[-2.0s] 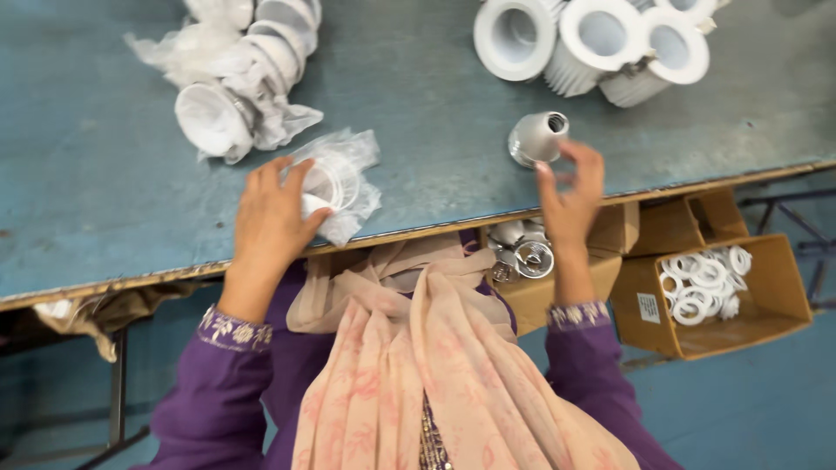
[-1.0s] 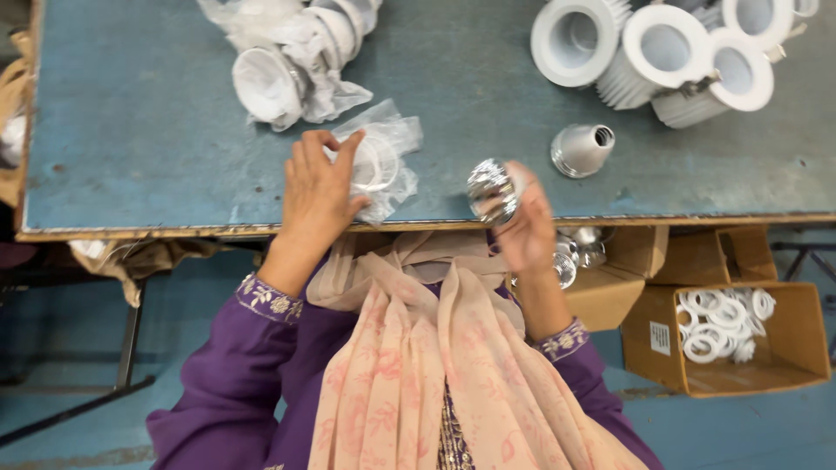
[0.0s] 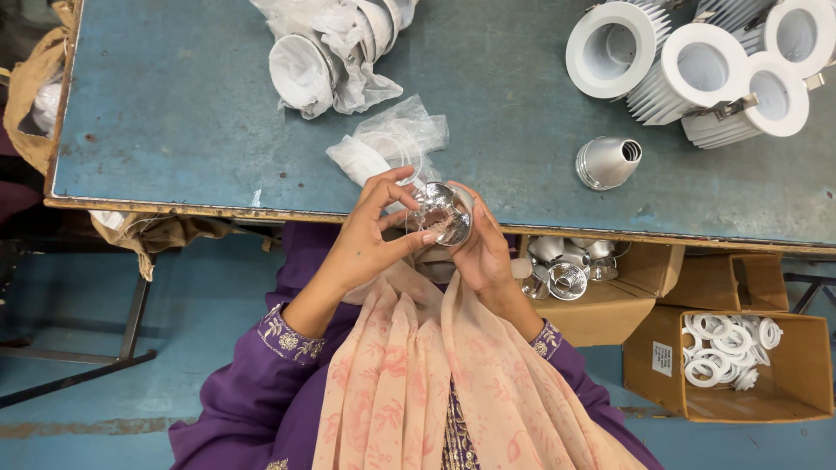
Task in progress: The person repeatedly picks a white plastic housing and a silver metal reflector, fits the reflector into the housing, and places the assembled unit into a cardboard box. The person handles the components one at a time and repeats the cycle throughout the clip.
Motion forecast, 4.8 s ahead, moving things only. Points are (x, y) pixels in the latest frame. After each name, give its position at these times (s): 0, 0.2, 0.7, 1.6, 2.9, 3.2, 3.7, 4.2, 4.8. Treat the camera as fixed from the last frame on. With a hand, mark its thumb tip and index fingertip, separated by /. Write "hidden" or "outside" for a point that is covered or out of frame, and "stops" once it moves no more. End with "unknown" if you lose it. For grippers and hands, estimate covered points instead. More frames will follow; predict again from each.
silver cone reflector: (441, 214) (438, 216) (449, 215) (445, 219) (454, 256) (452, 259) (435, 240) stops
clear round lens: (421, 214) (417, 216) (426, 218) (425, 222) (455, 267) (453, 270) (431, 245) stops
left hand: (429, 238)/(414, 205) (436, 248)/(417, 183) (440, 261)/(431, 181) (441, 265)/(433, 190) (446, 284)/(445, 238) (446, 285)/(443, 243) (418, 255)/(412, 211) (438, 281)/(416, 207) (438, 284)/(424, 214)
right hand: (482, 204)/(453, 185) (475, 211)/(454, 184) (449, 246)/(468, 192) (445, 252)/(461, 199) (455, 267)/(458, 243) (457, 265)/(458, 249) (455, 257)/(444, 206) (466, 243)/(445, 206) (463, 252)/(448, 216)

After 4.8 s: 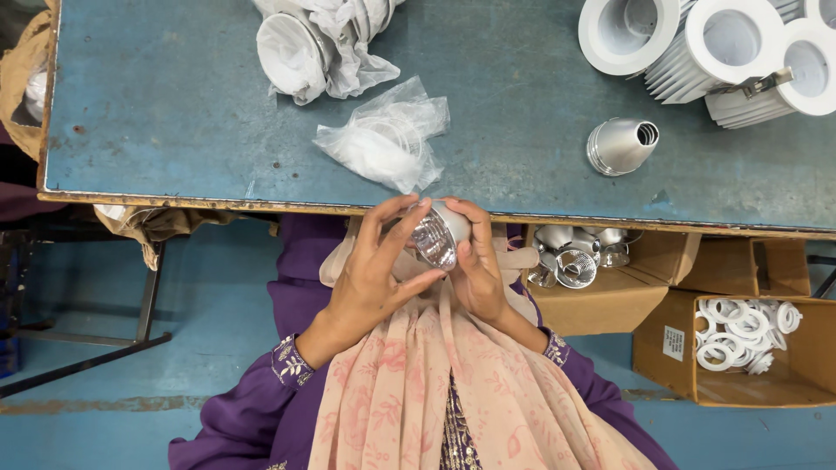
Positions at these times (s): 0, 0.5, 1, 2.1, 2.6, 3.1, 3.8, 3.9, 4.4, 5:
silver cone reflector: (438, 232) (445, 240) (445, 247) (457, 258) (451, 259) (437, 235) (444, 234) (443, 233) (443, 248) (443, 252)
clear round lens: (430, 238) (438, 251) (441, 257) (459, 268) (454, 269) (428, 240) (425, 241) (424, 240) (423, 253) (421, 257)
left hand: (442, 275)/(427, 202) (442, 275)/(433, 228) (448, 281)/(431, 238) (444, 279)/(449, 234) (447, 282)/(445, 239) (425, 257)/(422, 200) (437, 277)/(427, 207) (437, 278)/(425, 202) (422, 269)/(427, 215) (426, 285)/(432, 219)
right hand: (468, 242)/(452, 204) (445, 249)/(449, 223) (444, 257)/(453, 239) (444, 272)/(456, 246) (453, 273)/(453, 247) (463, 235)/(443, 195) (455, 252)/(456, 204) (452, 255)/(455, 207) (437, 280)/(440, 216) (444, 268)/(439, 224)

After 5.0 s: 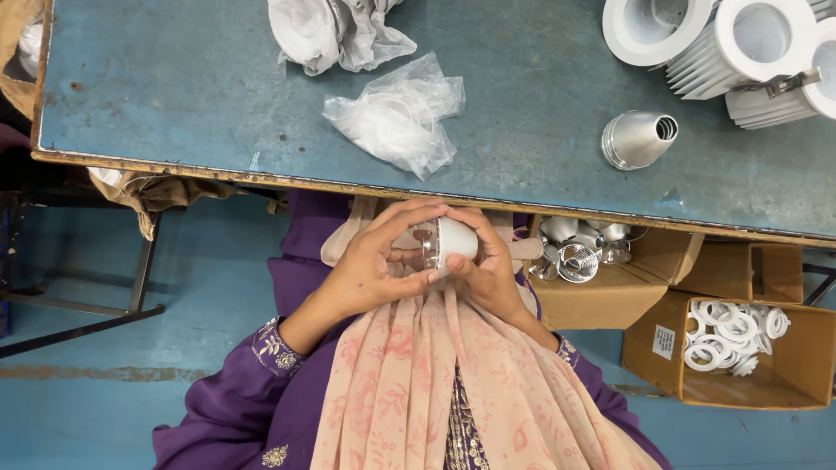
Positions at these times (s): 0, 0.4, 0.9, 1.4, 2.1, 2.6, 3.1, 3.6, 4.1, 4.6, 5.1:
silver cone reflector: (452, 244) (451, 249) (445, 243) (447, 245) (438, 262) (441, 261) (449, 230) stops
clear round lens: (428, 248) (429, 252) (426, 247) (426, 249) (418, 264) (421, 265) (430, 234) stops
left hand: (433, 277)/(443, 209) (429, 280)/(441, 217) (432, 276)/(442, 216) (426, 269)/(439, 220) (424, 293)/(424, 234) (421, 290)/(418, 229) (436, 268)/(428, 195) (439, 271)/(433, 204) stops
right hand: (451, 260)/(448, 215) (451, 262)/(446, 222) (455, 255)/(449, 235) (450, 265)/(445, 253) (439, 286)/(440, 261) (445, 278)/(440, 257) (459, 236)/(448, 232) (459, 239)/(452, 244) stops

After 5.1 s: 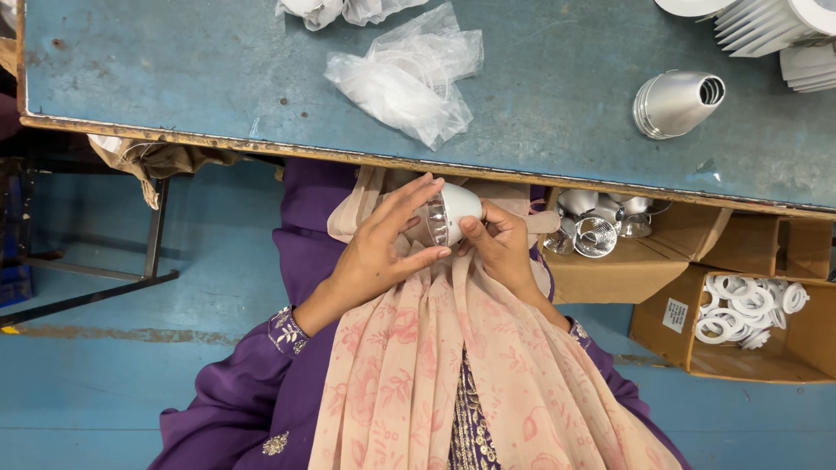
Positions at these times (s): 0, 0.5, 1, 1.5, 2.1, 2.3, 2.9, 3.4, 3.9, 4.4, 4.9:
silver cone reflector: (455, 214) (450, 216) (457, 227) (453, 228) (444, 213) (442, 214) (494, 229) (654, 223) (646, 232) (634, 243) (634, 243)
silver cone reflector: (678, 102) (678, 102) (678, 102) (678, 102) (678, 102) (678, 102) (678, 102) (678, 102) (678, 102) (664, 106) (559, 124)
clear round lens: (436, 218) (433, 220) (456, 227) (453, 242) (449, 231) (446, 231) (499, 229) hidden hidden hidden hidden
left hand: (446, 256)/(440, 183) (444, 258)/(441, 187) (452, 255)/(437, 184) (445, 253)/(449, 201) (443, 241)/(449, 205) (448, 242)/(455, 212) (469, 242)/(468, 193) (479, 256)/(485, 209) (467, 249)/(475, 216) (392, 77)/(390, 52) (392, 147)/(386, 107)
right hand: (466, 219)/(457, 221) (459, 230)/(470, 198) (467, 232)/(459, 182) (458, 242)/(462, 225) (484, 230)/(470, 200) (480, 235)/(465, 196) (517, 233)/(522, 203) (657, 235)/(656, 232) (677, 155)/(744, 143) (659, 113)/(692, 108) (600, 136)/(584, 133)

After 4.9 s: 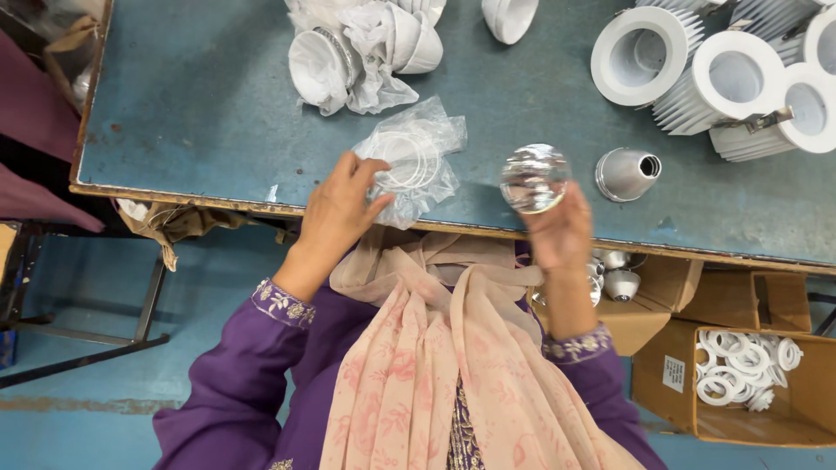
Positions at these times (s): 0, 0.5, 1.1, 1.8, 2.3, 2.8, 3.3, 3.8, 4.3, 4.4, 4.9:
silver cone reflector: (536, 180) (475, 177) (465, 182) (463, 187) (459, 188) (459, 192) (464, 192) (467, 186) (440, 76) (451, 100) (432, 81)
clear round lens: (398, 162) (398, 167) (399, 180) (402, 194) (389, 195) (384, 207) (382, 213) stops
left hand: (393, 199)/(388, 166) (390, 198)/(397, 143) (419, 206)/(421, 137) (423, 222)/(418, 153) (408, 215)/(388, 159) (409, 227)/(389, 172) (409, 234)/(389, 177) (409, 236)/(390, 180) stops
right hand: (571, 191)/(557, 188) (505, 184)/(501, 182) (491, 191)/(488, 187) (483, 198)/(485, 192) (478, 198)/(480, 193) (480, 203)/(480, 197) (484, 202)/(483, 196) (493, 190)/(491, 190) (477, 83)/(458, 81) (487, 105)/(471, 101) (466, 82)/(447, 90)

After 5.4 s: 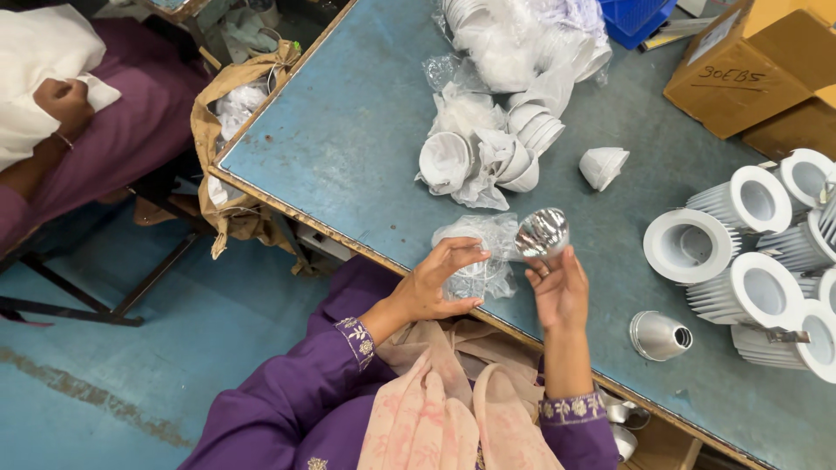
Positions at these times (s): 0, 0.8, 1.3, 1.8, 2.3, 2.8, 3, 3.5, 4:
silver cone reflector: (542, 236) (529, 276) (531, 271) (530, 267) (529, 266) (528, 262) (561, 240) (636, 196) (545, 296)
clear round lens: (468, 278) (465, 297) (470, 290) (470, 285) (470, 284) (473, 278) (472, 280) (473, 287) (474, 290)
left hand: (478, 303)/(485, 252) (471, 321)/(479, 268) (480, 316)/(487, 264) (483, 310)/(489, 259) (483, 308)/(490, 256) (483, 305)/(491, 255) (481, 305)/(489, 256) (481, 312)/(491, 263) (482, 317)/(494, 266)
right hand: (570, 251)/(553, 244) (552, 292)/(541, 288) (556, 289)/(548, 286) (555, 283)/(548, 285) (553, 281)/(546, 282) (552, 279)/(544, 279) (595, 258)/(575, 250) (658, 213)/(631, 205) (556, 317)/(557, 314)

